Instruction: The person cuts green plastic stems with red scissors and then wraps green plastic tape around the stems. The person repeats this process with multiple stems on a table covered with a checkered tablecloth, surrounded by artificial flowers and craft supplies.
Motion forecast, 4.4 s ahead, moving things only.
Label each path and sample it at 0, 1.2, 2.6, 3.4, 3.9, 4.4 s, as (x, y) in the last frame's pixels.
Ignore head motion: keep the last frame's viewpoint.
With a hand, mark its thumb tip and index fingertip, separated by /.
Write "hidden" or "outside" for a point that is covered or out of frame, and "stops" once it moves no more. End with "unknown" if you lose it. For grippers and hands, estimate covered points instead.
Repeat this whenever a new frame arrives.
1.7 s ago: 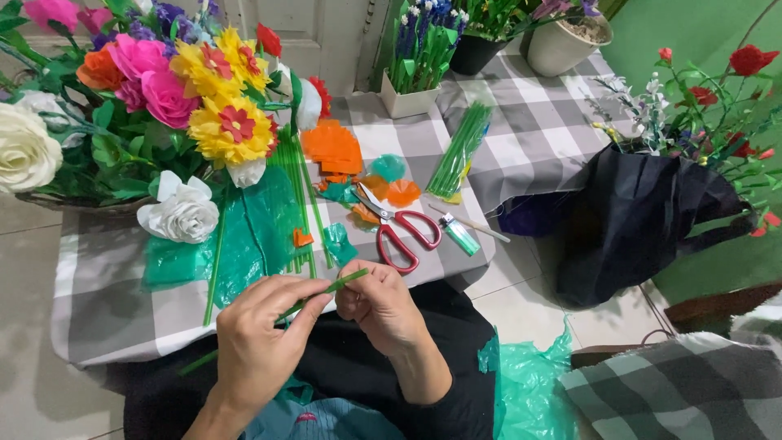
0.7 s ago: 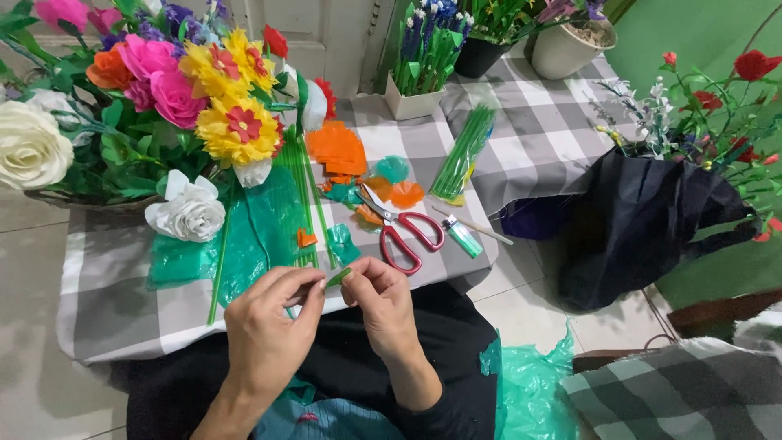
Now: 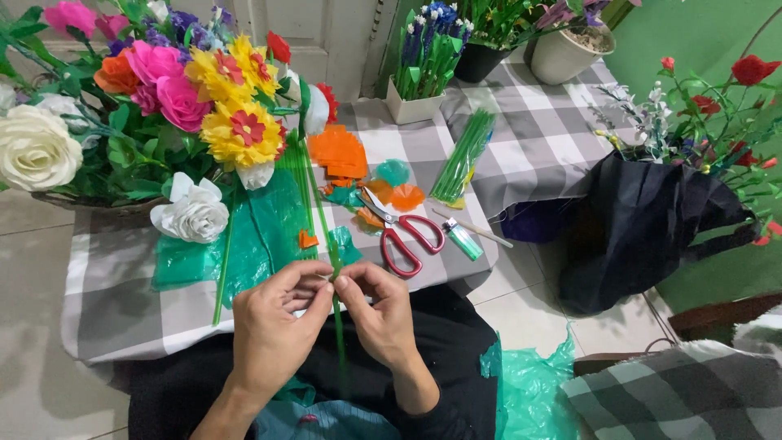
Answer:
green plastic stem: (338, 320) (358, 328) (332, 312) (343, 322) (340, 336) (336, 313)
left hand: (332, 286)/(332, 268) (332, 292)/(336, 285) (341, 299)/(341, 288) (344, 301)/(338, 287) (342, 306)/(337, 295) (328, 299)/(335, 275)
right hand: (339, 278)/(334, 285) (339, 291)/(337, 288) (356, 292)/(351, 296) (348, 302)/(353, 310) (344, 306)/(347, 318) (349, 288)/(350, 302)

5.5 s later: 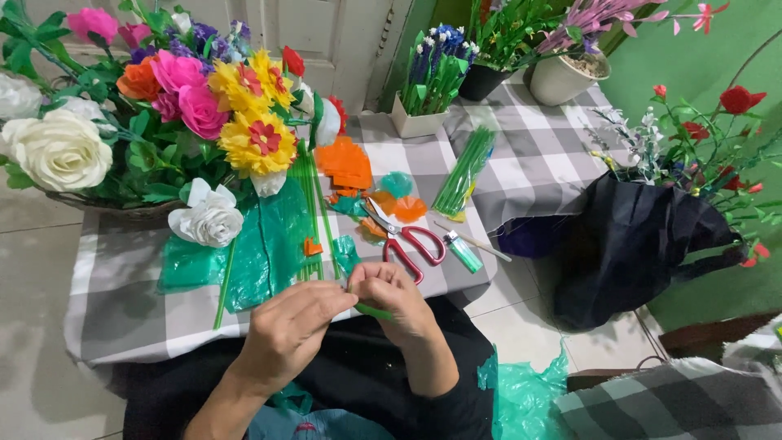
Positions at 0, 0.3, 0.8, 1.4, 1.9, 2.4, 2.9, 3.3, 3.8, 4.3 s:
green plastic stem: (362, 308) (365, 317) (373, 321) (375, 306) (333, 292) (327, 301) (338, 310) (330, 336) stops
left hand: (335, 302)/(354, 297) (343, 312)/(355, 305) (354, 316)/(365, 309) (354, 307)/(366, 299) (350, 294)/(346, 281) (347, 287)/(344, 282) (356, 300)/(351, 290) (358, 307)/(354, 293) stops
right hand: (355, 290)/(356, 300) (359, 295)/(359, 306) (365, 297)/(364, 305) (372, 283)/(372, 301) (370, 282)/(370, 268) (355, 275)/(358, 280) (355, 283)/(359, 277) (365, 276)/(368, 278) (368, 275)/(376, 282) (364, 276)/(371, 272)

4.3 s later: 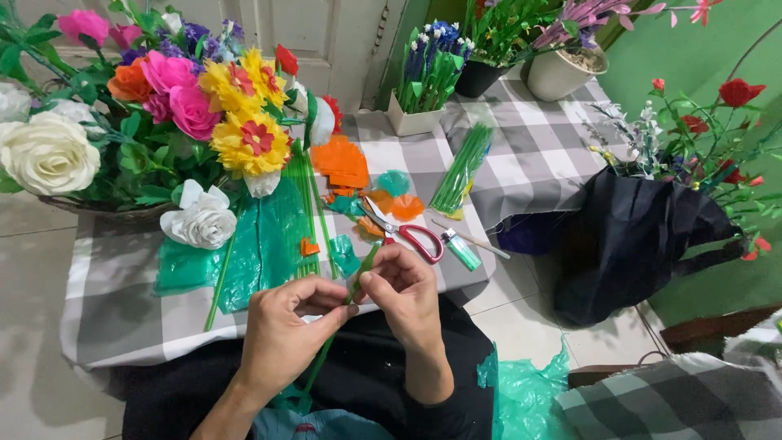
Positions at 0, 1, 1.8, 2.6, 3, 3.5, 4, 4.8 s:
green plastic stem: (331, 336) (305, 316) (333, 310) (350, 322) (361, 348) (361, 347) (356, 345) (351, 338)
left hand: (357, 308)/(352, 297) (346, 294)/(344, 288) (355, 305)/(347, 294) (350, 313)/(353, 313) (357, 334)/(361, 332) (356, 334)/(361, 334) (354, 337)/(356, 332) (353, 329)/(353, 330)
right hand: (362, 275)/(369, 271) (355, 280)/(353, 286) (355, 285)/(357, 294) (351, 294)/(355, 308) (359, 318)/(368, 333) (363, 316)/(367, 329) (359, 317)/(362, 329) (357, 315)/(358, 327)

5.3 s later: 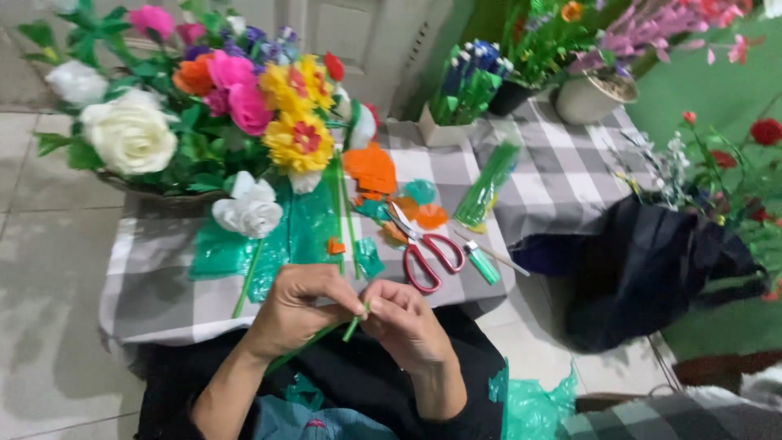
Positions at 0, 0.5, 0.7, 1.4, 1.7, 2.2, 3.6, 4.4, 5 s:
green plastic stem: (320, 334) (326, 338) (332, 336) (358, 344) (352, 343) (341, 332) (358, 335) (355, 313) (327, 310)
left hand: (363, 308)/(362, 311) (368, 307)/(368, 308) (368, 307)/(367, 302) (367, 317)/(368, 288) (368, 315)/(364, 291) (362, 302)/(365, 255) (364, 324)/(365, 315) (359, 323)/(355, 317) (349, 311)/(347, 305)
right hand: (372, 301)/(368, 314) (391, 291)/(374, 293) (383, 300)/(370, 285) (390, 291)/(387, 292) (396, 288)/(394, 290) (399, 273)/(399, 274) (374, 308)/(372, 306) (367, 310)/(370, 305) (440, 250)/(434, 237)

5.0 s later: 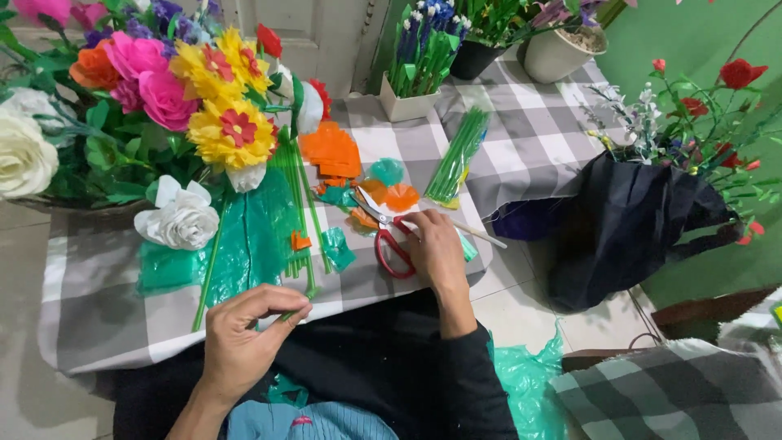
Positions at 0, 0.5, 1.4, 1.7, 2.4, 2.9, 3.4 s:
green plastic stem: (286, 317) (279, 321) (272, 317) (272, 318) (301, 358) (279, 354) (272, 354)
red-handled scissors: (391, 230) (394, 225) (389, 326) (395, 328) (382, 322) (360, 337) (352, 316)
left hand: (311, 314)/(308, 308) (305, 316)/(300, 314) (303, 313)/(295, 309) (305, 312)/(296, 311) (329, 331)/(323, 324) (320, 323)/(317, 310) (322, 321)/(317, 311)
right hand: (411, 231)/(404, 218) (401, 220)/(404, 217) (371, 312)/(337, 282) (367, 312)/(345, 279) (393, 298)/(341, 266) (333, 352)/(315, 323) (385, 320)/(350, 332)

